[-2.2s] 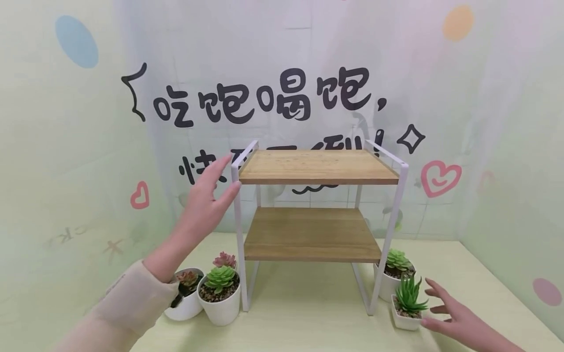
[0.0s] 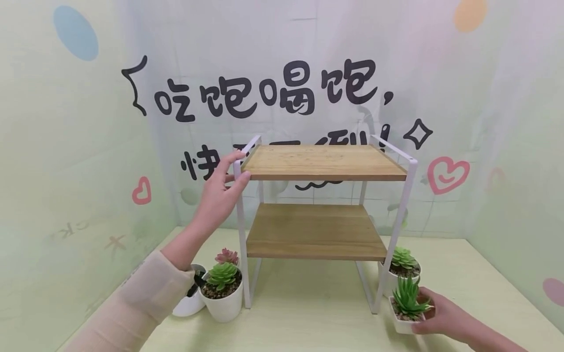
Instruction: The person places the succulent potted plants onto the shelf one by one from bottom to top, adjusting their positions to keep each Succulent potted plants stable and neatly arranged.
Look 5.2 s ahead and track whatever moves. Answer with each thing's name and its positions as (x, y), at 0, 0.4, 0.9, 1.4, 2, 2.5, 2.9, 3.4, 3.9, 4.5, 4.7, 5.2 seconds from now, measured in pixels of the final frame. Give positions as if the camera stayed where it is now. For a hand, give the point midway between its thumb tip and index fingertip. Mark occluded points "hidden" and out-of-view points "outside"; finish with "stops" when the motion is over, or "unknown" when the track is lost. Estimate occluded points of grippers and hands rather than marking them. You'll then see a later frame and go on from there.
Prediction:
spiky green succulent in square white pot: hidden (388, 300) (351, 274) (315, 236) (290, 219) (275, 227) stops

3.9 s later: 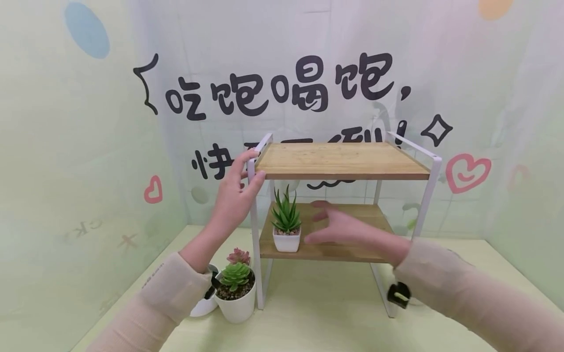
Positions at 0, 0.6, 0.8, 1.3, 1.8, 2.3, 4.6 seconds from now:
green rosette succulent in round white pot: (435, 269) (435, 269) (435, 269) (435, 269) (421, 277) (422, 276) (440, 274)
right hand: (301, 220) (415, 246) (431, 265) (425, 269) (416, 266) (415, 266) (445, 258)

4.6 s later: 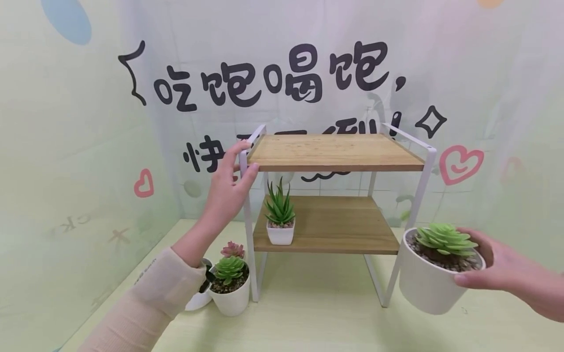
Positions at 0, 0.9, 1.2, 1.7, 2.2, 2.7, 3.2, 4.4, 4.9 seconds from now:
green rosette succulent in round white pot: (440, 267) (341, 220) (336, 220) (330, 219) (328, 217) stops
right hand: (438, 250) (339, 209) (332, 209) (326, 208) (325, 204) (325, 201) (325, 201) (430, 164) (417, 151)

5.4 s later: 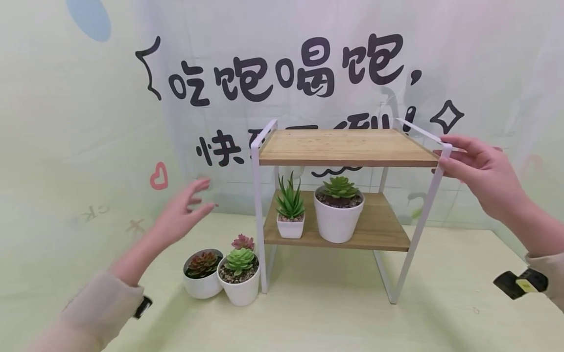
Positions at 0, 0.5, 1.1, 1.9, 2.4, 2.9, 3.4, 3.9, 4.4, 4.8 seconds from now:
reddish succulent in white bowl pot: (203, 274) (203, 274) (205, 270) (204, 272) (192, 271) (186, 254) (237, 250) (355, 253) (400, 241) (400, 228)
left hand: (206, 191) (190, 256) (192, 268) (193, 267) (178, 264) (171, 248) (218, 241) (330, 241) (378, 232) (378, 215)

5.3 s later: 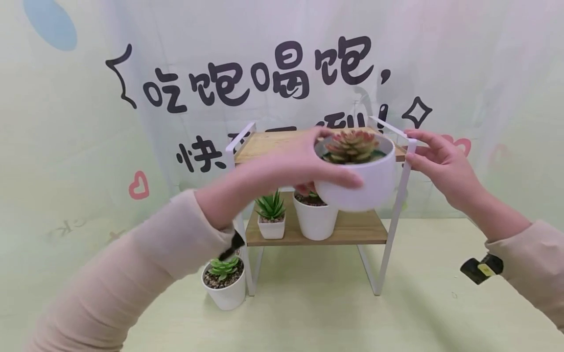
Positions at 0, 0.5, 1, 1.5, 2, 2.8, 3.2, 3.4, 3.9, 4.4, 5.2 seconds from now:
reddish succulent in white bowl pot: (354, 170) (282, 119) (266, 127) stops
left hand: (338, 160) (271, 109) (255, 116) (255, 120) (257, 123) (197, 108) (190, 204) (201, 250) (210, 269) (212, 273) (213, 275)

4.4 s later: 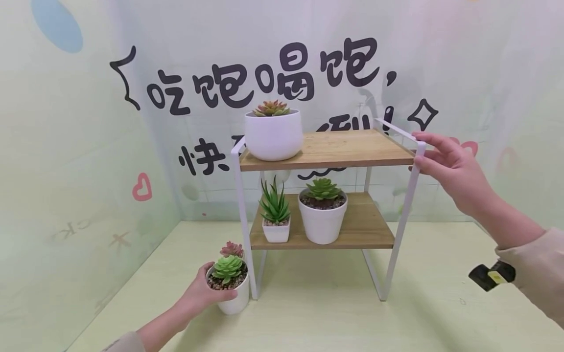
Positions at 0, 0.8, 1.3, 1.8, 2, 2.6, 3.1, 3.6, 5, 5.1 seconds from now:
light green succulent in round white pot: (229, 285) (229, 285) (228, 287) (226, 293) (233, 296) (297, 237) (347, 139) (354, 120) (346, 118) (346, 119)
left hand: (216, 277) (217, 279) (215, 279) (214, 284) (221, 285) (281, 224) (329, 124) (353, 112) (331, 107) (329, 107)

